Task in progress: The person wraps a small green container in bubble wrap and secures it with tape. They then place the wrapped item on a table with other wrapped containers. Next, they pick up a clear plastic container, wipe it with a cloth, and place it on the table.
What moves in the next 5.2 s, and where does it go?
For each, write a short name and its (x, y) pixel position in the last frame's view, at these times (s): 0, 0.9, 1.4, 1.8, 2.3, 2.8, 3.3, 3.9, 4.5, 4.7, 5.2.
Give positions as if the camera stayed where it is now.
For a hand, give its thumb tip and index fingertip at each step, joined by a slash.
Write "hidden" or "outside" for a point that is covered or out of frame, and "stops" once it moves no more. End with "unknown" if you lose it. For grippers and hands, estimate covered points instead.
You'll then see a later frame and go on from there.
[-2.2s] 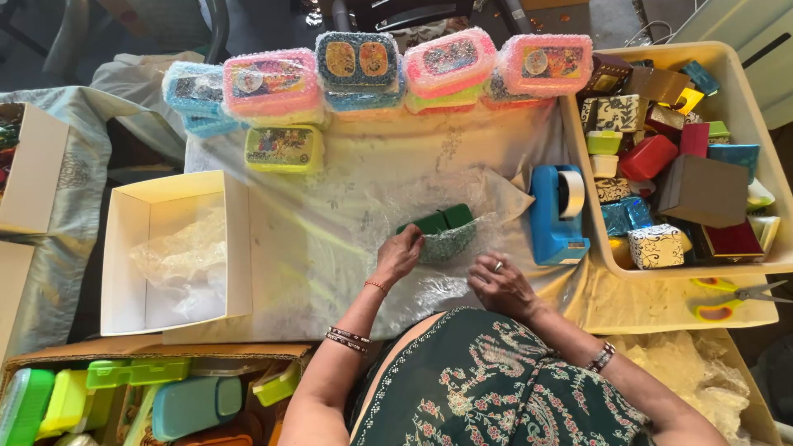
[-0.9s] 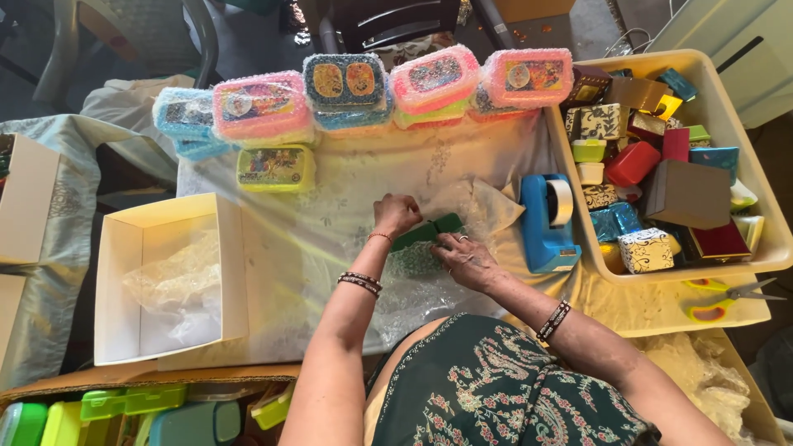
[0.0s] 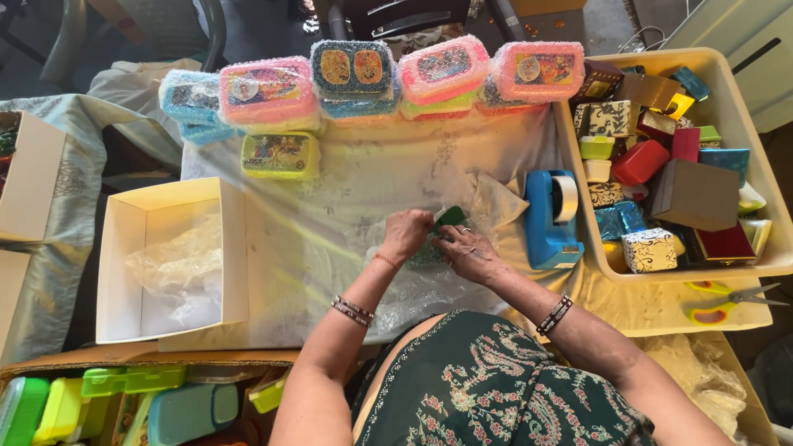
left hand: (428, 225)/(431, 227) (434, 261)/(435, 245) (437, 262)/(438, 246) (437, 264)/(438, 248) (430, 265)/(422, 245) (378, 253)/(371, 240) (440, 270)/(438, 235) stops
right hand: (449, 260)/(436, 241) (453, 219)/(423, 211) (483, 227)/(480, 227) (460, 234)/(450, 217) (457, 250)/(444, 230) (457, 249)/(444, 231) (464, 252)/(454, 233) (473, 230)/(467, 229) (462, 248)/(455, 238) (467, 254)/(461, 239) (572, 232)/(581, 229)

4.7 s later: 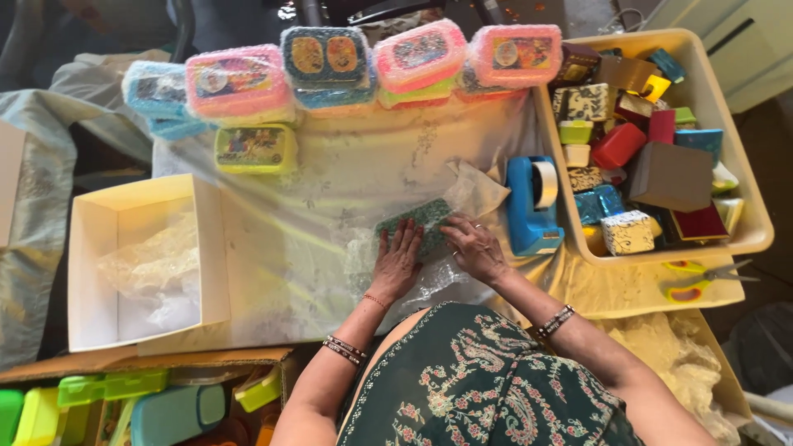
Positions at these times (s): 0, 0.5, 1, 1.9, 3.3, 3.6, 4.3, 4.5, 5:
blue tape dispenser: (533, 204) (533, 204) (529, 200) (530, 217) (519, 177) (525, 181) stops
strip of clear tape: hidden hidden hidden hidden hidden hidden (547, 181) (548, 191) (540, 210)
right hand: (449, 244)/(443, 229) (553, 219)/(562, 216) (519, 233)/(557, 201) (524, 255)/(564, 224) (537, 190)/(548, 192) (541, 182)/(549, 200) (553, 184)/(550, 194) (555, 200)/(552, 211) (541, 221)/(537, 235)

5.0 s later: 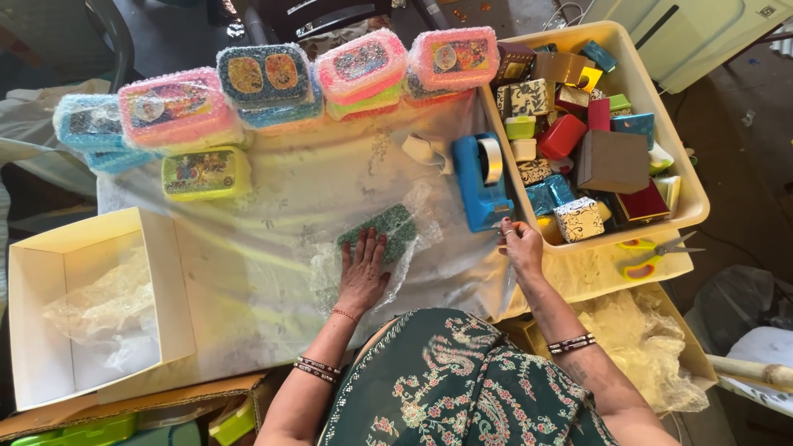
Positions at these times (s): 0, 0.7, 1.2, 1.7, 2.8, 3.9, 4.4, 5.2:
strip of clear tape: (502, 207) (504, 216) (505, 226) (476, 227) (408, 240) (394, 246) hidden hidden
left hand: (388, 275)/(382, 233) (388, 275)/(381, 235) (388, 275)/(386, 235) (391, 273)/(390, 234) (390, 272)/(386, 239) (383, 269)/(378, 234) (382, 269)/(378, 234) (374, 260)/(355, 224)
right hand: (504, 217)/(502, 231) (504, 219)/(501, 233) (504, 217)/(503, 228) (479, 215)/(475, 219) (406, 239)/(405, 245) (392, 245)/(405, 260) (420, 260)/(430, 275) (413, 271)/(413, 265)

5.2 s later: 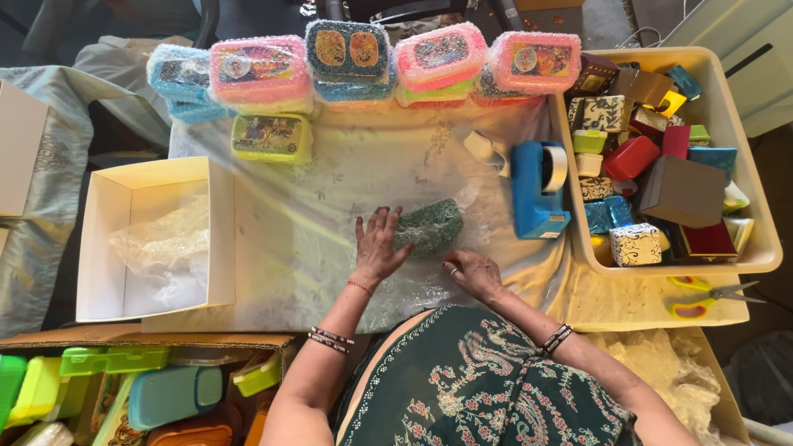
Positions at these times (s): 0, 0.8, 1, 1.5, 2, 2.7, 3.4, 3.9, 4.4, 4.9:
small dark green container: (425, 229) (442, 220) (447, 205) (444, 197) (461, 211) (438, 208) (442, 219) (446, 206) (438, 207) (464, 225)
bubble wrap sheet: (425, 230) (443, 219) (451, 200) (447, 193) (460, 213) (437, 212) (442, 219) (448, 205) (439, 202) (464, 228)
clear plastic wrap scrap: (419, 285) (419, 285) (419, 285) (419, 285) (358, 202) hidden hidden hidden (395, 244) (404, 224)
left hand: (411, 247)/(400, 209) (441, 256)/(416, 211) (445, 254)/(417, 206) (423, 242)/(414, 216) (367, 245)/(357, 227) (440, 288)/(442, 270) (435, 270)/(438, 256) (424, 256)/(420, 241) (398, 210)/(389, 196) (375, 244)/(372, 233)
right hand: (447, 265)/(448, 259) (456, 237)/(455, 236) (462, 223)/(471, 216) (459, 213)/(472, 207) (476, 225)/(486, 219) (461, 224)/(466, 213) (458, 232)/(468, 222) (467, 219)/(474, 214) (464, 224)/(467, 201) (480, 234)/(492, 221)

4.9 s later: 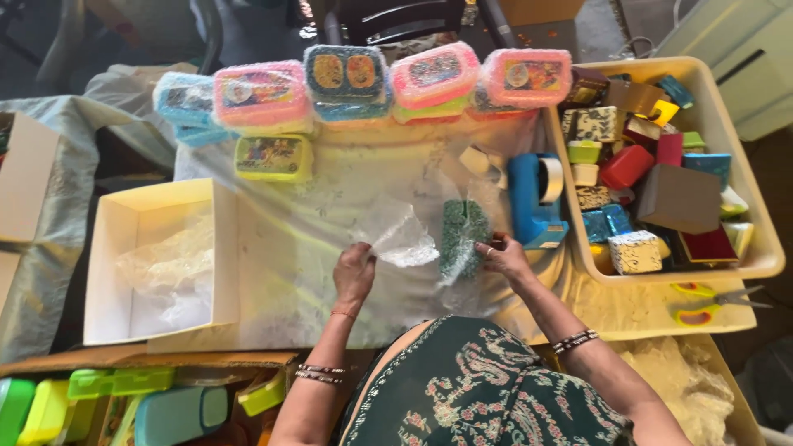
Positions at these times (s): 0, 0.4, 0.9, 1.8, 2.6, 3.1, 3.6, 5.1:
clear plastic wrap scrap: (403, 239) (472, 269) (580, 377) hidden hidden hidden hidden hidden
left hand: (374, 260)/(372, 249) (457, 270)/(464, 257) (456, 280)/(451, 241) (453, 295)/(439, 267) (431, 273)/(419, 251) (431, 276)/(425, 253) (430, 278)/(424, 253) (420, 287)/(420, 269)
right hand: (478, 246)/(490, 232) (465, 278)/(469, 244) (578, 365)/(582, 364) (565, 367)/(565, 361) (637, 322)/(669, 309) (632, 290)/(671, 277) (638, 285)/(648, 279) (635, 314)/(636, 307)

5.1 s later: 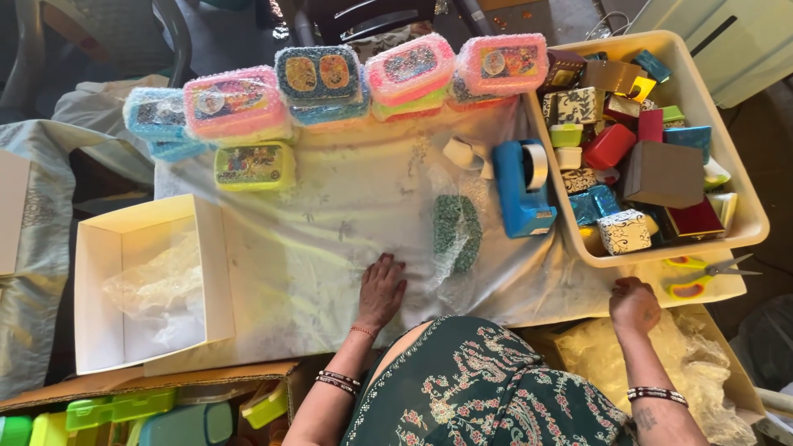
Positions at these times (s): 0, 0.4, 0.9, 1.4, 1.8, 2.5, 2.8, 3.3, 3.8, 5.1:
small dark green container: (457, 233) (457, 233) (457, 233) (455, 229) (457, 229) (443, 240) (444, 249) (441, 257) (441, 259) (443, 248)
bubble wrap sheet: (456, 237) (456, 237) (456, 237) (453, 237) (456, 234) (443, 230) (443, 240) (438, 245) stops
left hand: (403, 283)/(401, 264) (404, 284)/(402, 265) (427, 278)/(427, 248) (420, 288)/(421, 257) (439, 285)/(445, 268) (452, 260)/(430, 223) (438, 252)/(438, 240) (439, 250)/(439, 250) (438, 247)/(417, 223) (439, 246)/(435, 224)
right hand: (619, 287)/(619, 281) (603, 291)/(609, 282) (483, 299)/(484, 290) (482, 263)/(461, 241) (470, 266)/(452, 251) (462, 233)/(455, 218) (457, 242)/(452, 230) (449, 246)/(448, 248) (446, 249)/(457, 231) (450, 232)/(447, 214)

